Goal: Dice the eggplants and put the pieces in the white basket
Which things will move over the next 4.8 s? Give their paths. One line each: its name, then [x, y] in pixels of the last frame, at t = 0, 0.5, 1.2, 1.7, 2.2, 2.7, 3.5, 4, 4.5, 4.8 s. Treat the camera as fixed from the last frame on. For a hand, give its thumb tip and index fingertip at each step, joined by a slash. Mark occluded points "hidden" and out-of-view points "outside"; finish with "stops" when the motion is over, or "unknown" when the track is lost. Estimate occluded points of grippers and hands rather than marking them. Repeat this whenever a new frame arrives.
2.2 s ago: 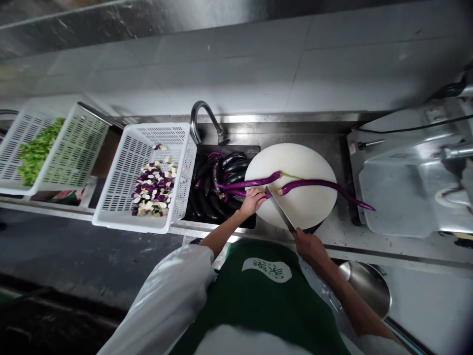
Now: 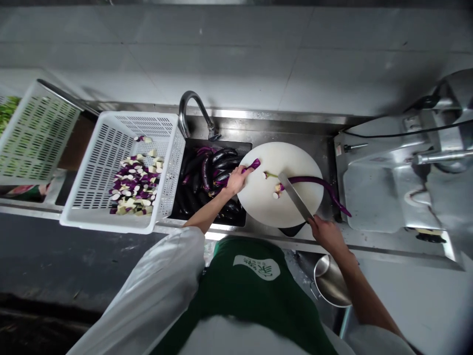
steel cleaver: [296, 199] [290, 200] [295, 211] [302, 216] [308, 222] [307, 220] [335, 253] [339, 246] [329, 222] [324, 191]
long purple eggplant: [319, 180] [319, 180] [319, 180] [319, 180] [319, 180] [319, 180] [316, 181] [286, 168] [247, 177] [250, 179]
long purple eggplant: [236, 175] [236, 172] [267, 158] [267, 158] [267, 158] [267, 158] [267, 158] [267, 158] [266, 158] [264, 167]
long purple eggplant: [225, 182] [224, 185] [252, 162] [258, 167] [258, 167] [258, 167] [258, 167] [258, 167] [252, 164] [254, 168]
eggplant stem trimmings: [276, 186] [276, 186] [276, 186] [277, 197] [237, 215] hidden hidden hidden hidden hidden
left hand: [243, 178]/[253, 169] [245, 170]/[255, 161] [282, 175]/[287, 172] [284, 199]/[281, 184] [239, 210]/[240, 211] [180, 250]/[179, 250] [294, 193]/[294, 181] [289, 151]/[292, 142] [276, 188]/[284, 166] [281, 188]/[279, 165]
right hand: [310, 221]/[312, 224] [301, 218]/[303, 219] [306, 237]/[307, 240] [310, 242]/[310, 245] [312, 239]/[312, 244] [310, 239]/[315, 242] [333, 276]/[324, 279] [335, 266]/[328, 270] [327, 242]/[323, 246] [325, 210]/[323, 214]

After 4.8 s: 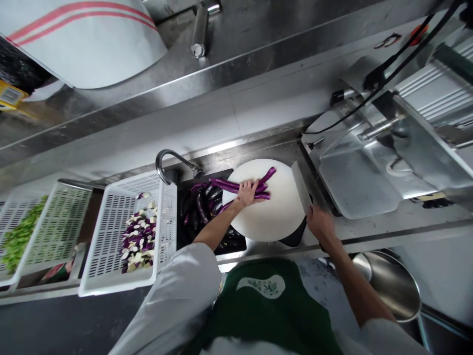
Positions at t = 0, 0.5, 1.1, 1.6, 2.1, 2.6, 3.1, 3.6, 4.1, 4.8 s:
steel cleaver: [302, 190] [282, 192] [280, 196] [278, 199] [284, 196] [285, 197] [266, 185] [268, 193] [262, 191] [260, 191]
long purple eggplant: [240, 200] [248, 210] [252, 210] [252, 214] [254, 213] [256, 211] [255, 210] [256, 211] [257, 211] [253, 210]
long purple eggplant: [244, 186] [240, 199] [240, 201] [238, 203] [238, 200] [238, 201] [235, 200] [234, 202] [232, 202] [230, 204]
long purple eggplant: [236, 190] [236, 204] [236, 207] [235, 208] [235, 207] [237, 207] [234, 206] [234, 208] [233, 208] [230, 209]
left hand: [265, 200]/[257, 180] [273, 207]/[261, 184] [263, 199]/[264, 196] [271, 212]/[270, 200] [270, 208]/[268, 198] [269, 204]/[265, 194] [268, 204]/[266, 194] [265, 205]/[264, 198] [264, 204]/[264, 198] [257, 209]/[256, 201]
right hand: [309, 209]/[311, 213] [294, 211]/[297, 214] [291, 217]/[293, 220] [288, 219]/[292, 221] [293, 218]/[298, 221] [294, 220]/[298, 224] [279, 205]/[282, 206] [279, 209]/[284, 212] [274, 209]/[279, 211] [270, 209]/[275, 211]

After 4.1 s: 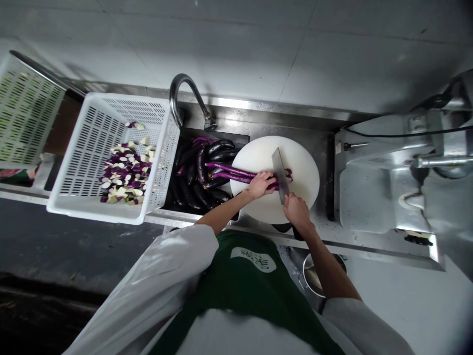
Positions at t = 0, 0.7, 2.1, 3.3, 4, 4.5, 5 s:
steel cleaver: [281, 176] [279, 174] [267, 175] [264, 171] [265, 172] [263, 170] [257, 170]
long purple eggplant: [242, 174] [241, 174] [233, 178] [232, 180] [240, 184] stops
left hand: [275, 188]/[276, 182] [266, 190]/[268, 182] [257, 191]/[259, 183] [258, 192]/[260, 184] stops
right hand: [287, 198]/[289, 201] [284, 197]/[285, 199] [272, 196]/[274, 198] [270, 188]/[273, 190] [272, 194]/[274, 195] [269, 190]/[272, 190] [264, 189]/[266, 192]

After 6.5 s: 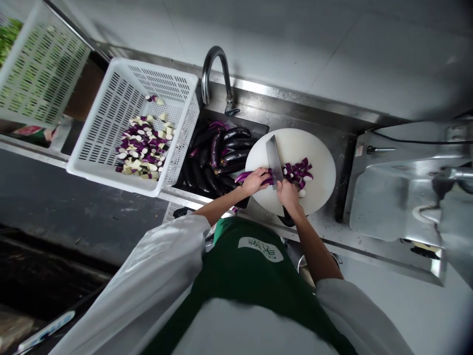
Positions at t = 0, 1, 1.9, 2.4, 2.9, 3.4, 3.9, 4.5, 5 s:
steel cleaver: [274, 163] [276, 163] [276, 163] [274, 162] [268, 162] [265, 164] [272, 161] [267, 162] [263, 163]
left hand: [270, 184]/[272, 179] [266, 182]/[269, 178] [266, 185]/[267, 176] [264, 183]/[268, 179] [263, 186]/[265, 178] [260, 185]/[264, 181] [266, 184]/[266, 176] [261, 185]/[261, 180] [258, 185]/[258, 179]
right hand: [279, 183]/[281, 186] [282, 185]/[284, 188] [283, 187]/[284, 190] [279, 183]/[282, 186] [274, 181]/[276, 184] [270, 184]/[272, 187] [279, 184]/[282, 187] [274, 184]/[277, 187] [270, 183]/[273, 186]

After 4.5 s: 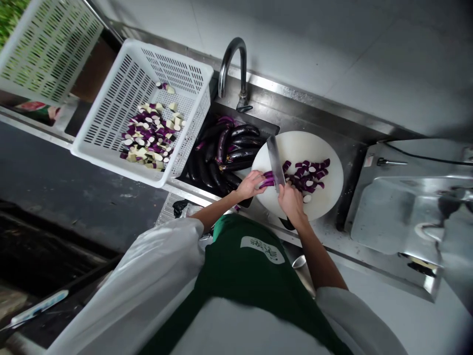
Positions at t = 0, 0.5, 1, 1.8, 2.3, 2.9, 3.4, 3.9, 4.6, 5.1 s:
steel cleaver: [276, 164] [271, 165] [263, 164] [274, 167] [308, 162] [293, 181] [335, 198] [318, 222] [313, 215] [293, 216]
batch of diced eggplant: [302, 180] [302, 180] [302, 180] [302, 180] [302, 180] [308, 193] [295, 188] [300, 192] [301, 194] [298, 200]
left hand: [266, 187]/[267, 181] [264, 186]/[265, 181] [264, 185]/[266, 183] [247, 195]/[251, 194] [277, 185]/[276, 172] [290, 199]/[302, 187] [278, 185]/[278, 166] [294, 205]/[294, 186] [296, 210]/[298, 189] [298, 209]/[304, 196]
right hand: [281, 187]/[283, 190] [276, 186]/[279, 189] [269, 185]/[271, 187] [279, 185]/[282, 187] [308, 191]/[309, 193] [302, 206]/[305, 207] [336, 227]/[339, 229] [311, 236]/[309, 242] [305, 230]/[303, 237] [287, 219]/[285, 225]

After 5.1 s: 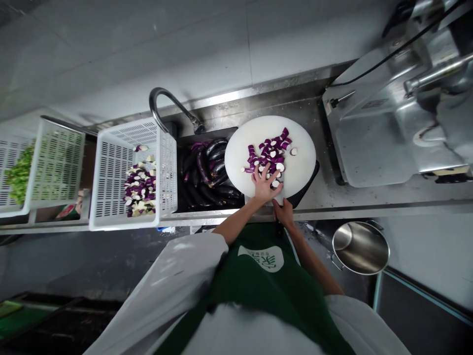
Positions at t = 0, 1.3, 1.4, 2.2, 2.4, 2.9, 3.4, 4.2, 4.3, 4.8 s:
steel cleaver: [277, 192] [164, 188] [172, 186] [300, 178] [295, 166] [276, 175] [269, 178] [139, 178] [160, 174] [301, 186]
batch of diced eggplant: [269, 176] [116, 193] [116, 193] hidden hidden hidden hidden hidden hidden hidden
batch of diced eggplant: [274, 149] [274, 149] [274, 149] [271, 153] [274, 152] [275, 156] [270, 159] [126, 196] [126, 196] hidden
left hand: [281, 184]/[279, 170] [124, 193]/[124, 190] [123, 194]/[123, 190] [268, 179]/[271, 150] [274, 177]/[277, 151] [283, 173]/[284, 155] [277, 174]/[277, 154] [118, 196]/[120, 195] [111, 198]/[117, 194] [245, 156]/[245, 138]
right hand: [272, 198]/[277, 204] [184, 201]/[193, 205] [184, 201]/[193, 205] [295, 193]/[302, 203] [293, 182]/[300, 189] [274, 186]/[279, 191] [263, 189]/[269, 195] [153, 188]/[160, 191] [173, 188]/[184, 191] [293, 202]/[299, 215]

